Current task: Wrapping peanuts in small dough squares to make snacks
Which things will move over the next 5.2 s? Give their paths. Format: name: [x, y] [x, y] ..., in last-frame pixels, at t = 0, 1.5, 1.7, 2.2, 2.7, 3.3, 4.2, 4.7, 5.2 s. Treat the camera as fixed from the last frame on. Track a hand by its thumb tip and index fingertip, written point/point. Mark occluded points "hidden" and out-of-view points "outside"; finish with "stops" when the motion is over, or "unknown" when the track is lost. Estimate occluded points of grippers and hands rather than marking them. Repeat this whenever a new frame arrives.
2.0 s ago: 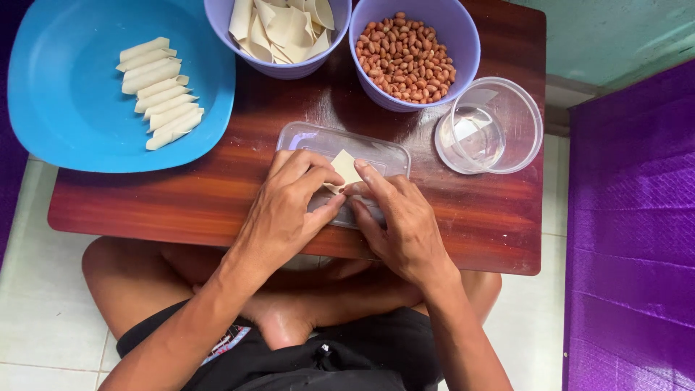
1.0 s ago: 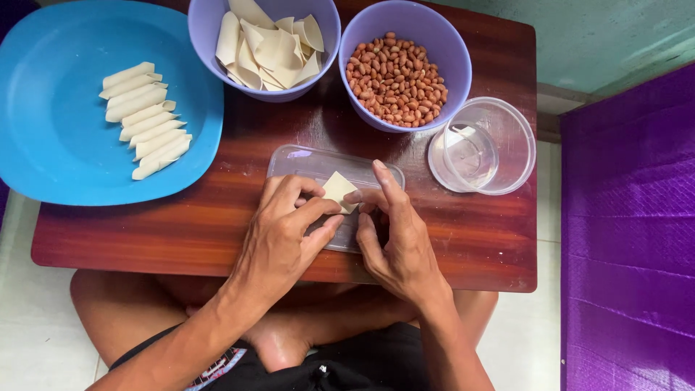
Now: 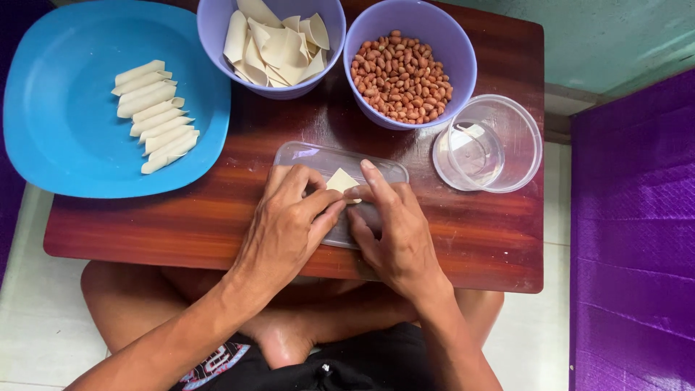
small pale dough wrapper: [342, 187] [344, 185] [344, 185] [343, 182] [333, 184] [327, 200] [357, 202] [374, 196] [372, 194]
left hand: [341, 201]/[337, 202] [336, 195]/[338, 191] [337, 193]/[336, 190] [335, 190]/[334, 187] [332, 215]/[335, 204] [324, 195]/[334, 212] [362, 189]/[360, 214] [377, 183]/[373, 207] [377, 183]/[373, 206]
right hand: [356, 212]/[367, 162] [349, 197]/[354, 148] [348, 197]/[356, 148] [346, 193]/[350, 142] [345, 191]/[377, 160] [362, 211]/[415, 166] [401, 214]/[428, 178] [392, 212]/[392, 214] [389, 210]/[386, 196]

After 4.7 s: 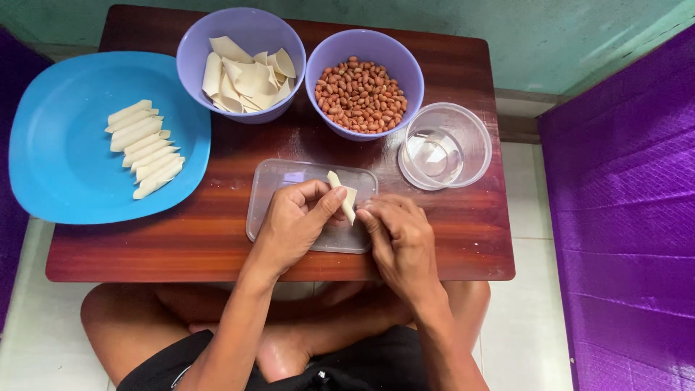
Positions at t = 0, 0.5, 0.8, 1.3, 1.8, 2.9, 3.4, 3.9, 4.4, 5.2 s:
small pale dough wrapper: [343, 198] [341, 196] [376, 191] [408, 174] [408, 170] [397, 191] [376, 212] [371, 217] [368, 218] [365, 218]
left hand: [344, 186]/[344, 208] [343, 186]/[343, 207] [380, 182]/[374, 202] [416, 165]/[408, 184] [414, 162]/[402, 183] [399, 185]/[394, 207] [379, 202]/[376, 225] [375, 207]/[371, 229] [372, 207]/[369, 231] [369, 208]/[366, 231]
right hand: [360, 210]/[361, 213] [358, 210]/[353, 196] [406, 203]/[408, 209] [418, 189]/[441, 161] [409, 194]/[435, 171] [449, 203]/[464, 183] [405, 233]/[400, 212] [387, 233]/[380, 217] [397, 237]/[385, 221] [404, 237]/[377, 214]

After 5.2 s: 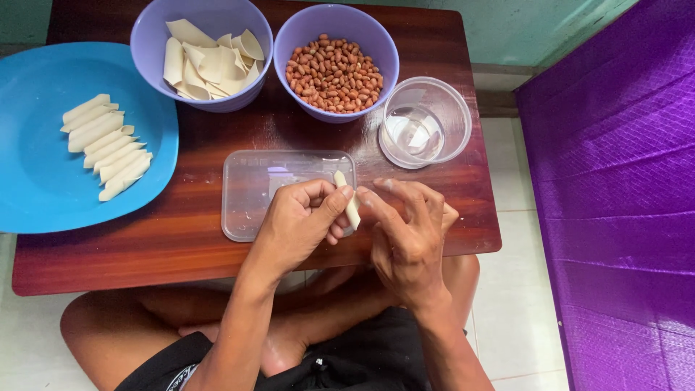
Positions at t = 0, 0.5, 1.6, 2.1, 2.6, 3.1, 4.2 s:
small pale dough wrapper: [347, 200] [347, 202] [342, 203] [340, 203] [320, 198] [187, 203] [25, 102]
left hand: [351, 190]/[351, 214] [350, 191]/[349, 214] [347, 194]/[344, 213] [345, 194]/[341, 210] [331, 200]/[319, 199] [206, 208]/[195, 210] [29, 109]/[19, 103]
right hand: [389, 216]/[360, 195] [386, 213]/[357, 194] [374, 223]/[379, 182] [368, 225]/[376, 181] [346, 225]/[354, 184] [198, 227]/[212, 163] [82, 138]/[42, 79]

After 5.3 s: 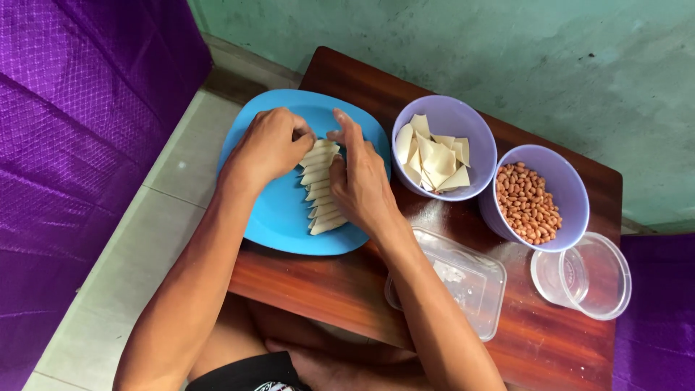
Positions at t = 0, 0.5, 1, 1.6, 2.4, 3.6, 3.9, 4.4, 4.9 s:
left hand: [306, 139]/[307, 149] [313, 137]/[313, 141] [315, 138]/[317, 141] [312, 138]/[314, 142] [317, 139]/[313, 149] [321, 145]/[312, 151] [317, 145]/[312, 150] [317, 147]/[311, 147] [312, 148]/[316, 148]
right hand: [341, 161]/[335, 114] [339, 161]/[333, 115] [340, 160]/[334, 113] [340, 158]/[330, 112] [356, 168]/[346, 118] [353, 168]/[342, 120] [352, 168]/[342, 119] [350, 167]/[340, 121] [349, 163]/[340, 119]

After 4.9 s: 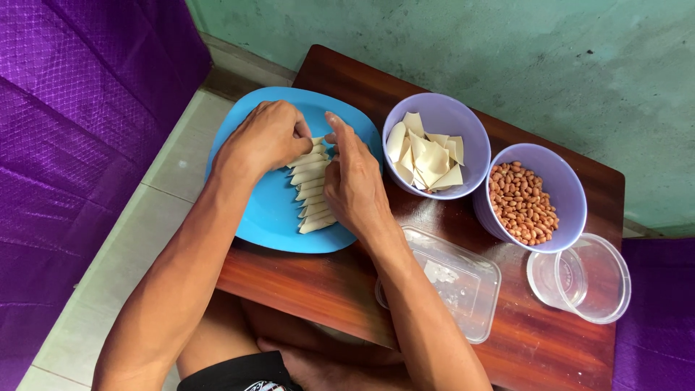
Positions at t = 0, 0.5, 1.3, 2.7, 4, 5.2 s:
left hand: [302, 143]/[306, 143] [298, 134]/[306, 140] [296, 132]/[301, 140] [458, 296]/[446, 250] [437, 301]/[439, 259] [403, 275]/[424, 240]
right hand: [339, 158]/[329, 112] [339, 158]/[328, 113] [342, 157]/[331, 111] [531, 308]/[533, 291] [484, 290]/[525, 255] [466, 326]/[513, 300]

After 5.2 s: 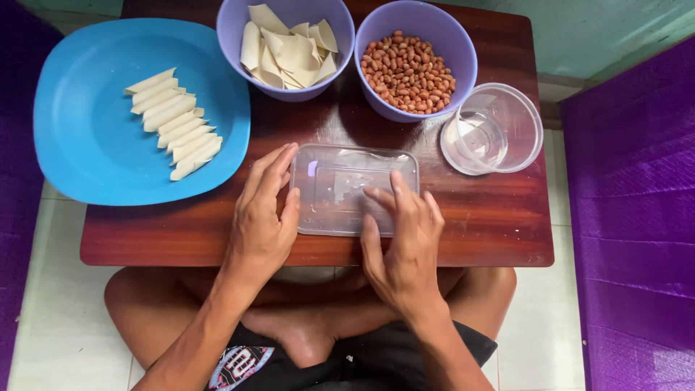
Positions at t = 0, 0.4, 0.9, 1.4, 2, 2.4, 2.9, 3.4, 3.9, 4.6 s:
left hand: [293, 190]/[295, 144] [285, 187]/[290, 139] [272, 184]/[290, 142] [353, 207]/[324, 132] [356, 209]/[334, 154] [358, 210]/[337, 152] [358, 219]/[339, 156] stops
right hand: [368, 219]/[397, 174] [320, 200]/[304, 130] [336, 189]/[331, 133] [430, 188]/[440, 160] [423, 197]/[432, 203] [433, 192]/[422, 202] [423, 197]/[425, 203] [417, 199]/[422, 204] stops

